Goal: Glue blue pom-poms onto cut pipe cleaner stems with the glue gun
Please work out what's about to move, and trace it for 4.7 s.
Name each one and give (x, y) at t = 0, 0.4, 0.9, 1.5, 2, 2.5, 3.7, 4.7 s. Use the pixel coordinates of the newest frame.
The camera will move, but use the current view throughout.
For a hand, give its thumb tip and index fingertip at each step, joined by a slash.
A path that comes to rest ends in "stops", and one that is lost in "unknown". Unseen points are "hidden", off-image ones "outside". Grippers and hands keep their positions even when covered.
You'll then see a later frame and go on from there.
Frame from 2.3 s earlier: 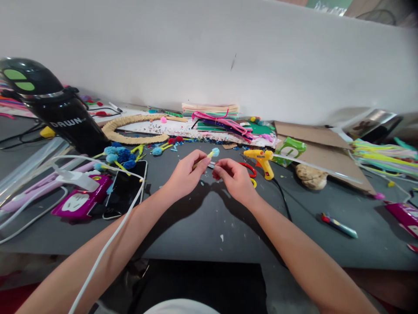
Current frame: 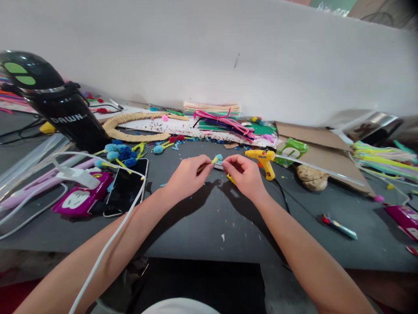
green pipe cleaner stem with light blue pom-pom: (214, 160) (216, 161) (216, 163) (218, 167) (218, 168) (218, 166) (216, 166) (218, 169)
right hand: (223, 163)/(224, 166) (224, 163)/(224, 166) (224, 163)/(226, 166) (224, 166)/(222, 162) (223, 167)/(222, 163) (226, 165)/(223, 163) (227, 164)/(224, 161) (221, 172)/(221, 168)

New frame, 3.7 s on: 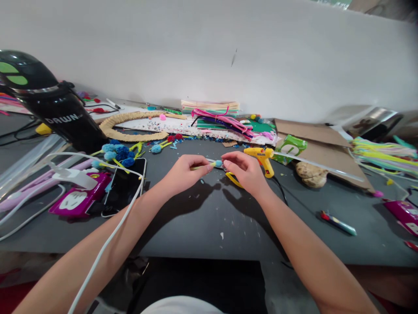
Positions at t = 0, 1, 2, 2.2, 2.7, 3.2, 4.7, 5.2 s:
green pipe cleaner stem with light blue pom-pom: (214, 164) (216, 167) (215, 168) (215, 167) (215, 167) (211, 164) (207, 158) (207, 158)
yellow hot glue gun: (261, 154) (261, 154) (261, 154) (261, 154) (261, 154) (261, 154) (244, 160) (244, 160)
left hand: (214, 167)/(210, 174) (215, 170)/(215, 174) (213, 171)/(212, 176) (213, 170)/(211, 176) (213, 170)/(210, 177) (212, 168)/(209, 174) (204, 161)/(205, 164) (204, 162)/(205, 165)
right hand: (225, 162)/(222, 160) (219, 170)/(219, 166) (218, 170)/(217, 166) (221, 170)/(219, 164) (219, 173)/(218, 166) (228, 178)/(228, 179) (236, 168)/(233, 169) (236, 169)/(233, 167)

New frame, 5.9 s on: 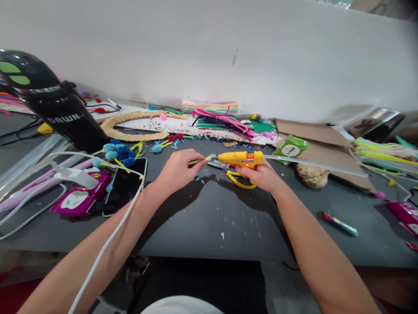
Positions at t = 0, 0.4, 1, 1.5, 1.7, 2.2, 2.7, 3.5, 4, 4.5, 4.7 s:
green pipe cleaner stem with light blue pom-pom: (208, 159) (207, 159) (207, 158) (208, 157) (208, 157) (207, 156) (205, 156) (206, 149) (214, 155) stops
yellow hot glue gun: (244, 160) (245, 159) (247, 159) (262, 153) stops
left hand: (205, 161)/(206, 164) (205, 161)/(206, 164) (207, 161)/(206, 164) (207, 161)/(206, 164) (208, 161)/(206, 163) (207, 159)/(205, 162) (207, 159)/(205, 161) (208, 154)/(205, 155) (215, 160)/(215, 162) (216, 161)/(214, 168) (216, 161)/(214, 166)
right hand: (237, 169)/(233, 168) (237, 169)/(232, 166) (239, 168)/(234, 164) (254, 161)/(253, 158) (256, 161)/(259, 161) unknown

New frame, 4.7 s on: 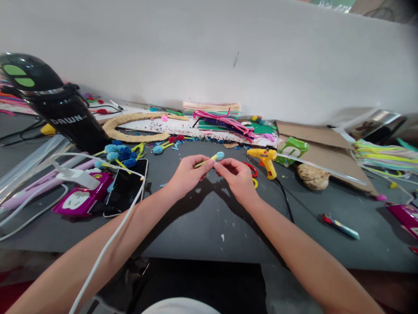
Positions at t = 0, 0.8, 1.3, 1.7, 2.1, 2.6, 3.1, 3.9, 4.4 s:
right hand: (216, 166)/(217, 168) (227, 162)/(225, 165) (224, 160)/(225, 162) (222, 162)/(222, 163) (221, 161)/(223, 162) (222, 161)/(224, 163) (227, 159)/(227, 160) (223, 165)/(223, 161) (223, 165)/(224, 162)

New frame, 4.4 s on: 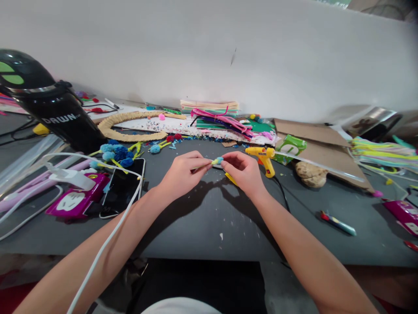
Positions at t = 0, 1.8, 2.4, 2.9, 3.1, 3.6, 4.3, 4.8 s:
green pipe cleaner stem with light blue pom-pom: (215, 162) (209, 156) (204, 155) stops
yellow hot glue gun: (263, 154) (262, 155) (248, 153) (244, 155) (243, 155) (243, 155) (244, 156) (258, 153)
left hand: (210, 166)/(215, 166) (210, 160)/(205, 163) (207, 158)/(201, 161) stops
right hand: (221, 163)/(222, 160) (260, 164)/(274, 168) (239, 161)/(236, 162) (235, 166)/(232, 163) (235, 166)/(231, 161) (234, 166)/(230, 161) (236, 166)/(231, 162) (250, 160)/(253, 159)

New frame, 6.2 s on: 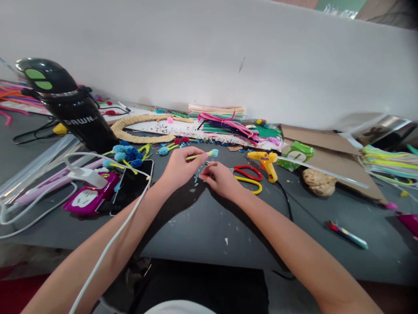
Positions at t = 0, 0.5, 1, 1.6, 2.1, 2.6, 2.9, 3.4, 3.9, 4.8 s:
green pipe cleaner stem with light blue pom-pom: (209, 154) (209, 154) (212, 156) (210, 153) (218, 160) (216, 157) (217, 158) (216, 158) (215, 156) (217, 160)
left hand: (210, 156)/(207, 160) (211, 157)/(207, 161) (214, 157)/(210, 163) (211, 156)/(207, 161) (219, 163)/(216, 163) (216, 161)/(213, 161) (217, 160)/(214, 161) (217, 161)/(215, 162) (214, 159)/(212, 161) (216, 163)/(214, 164)
right hand: (202, 177)/(202, 178) (210, 175)/(203, 175) (219, 173)/(224, 168) (217, 177)/(216, 173) (219, 171)/(224, 170) (217, 172)/(221, 173) (214, 170)/(215, 171) (215, 169)/(216, 172) (222, 166)/(222, 168) (226, 163)/(226, 165)

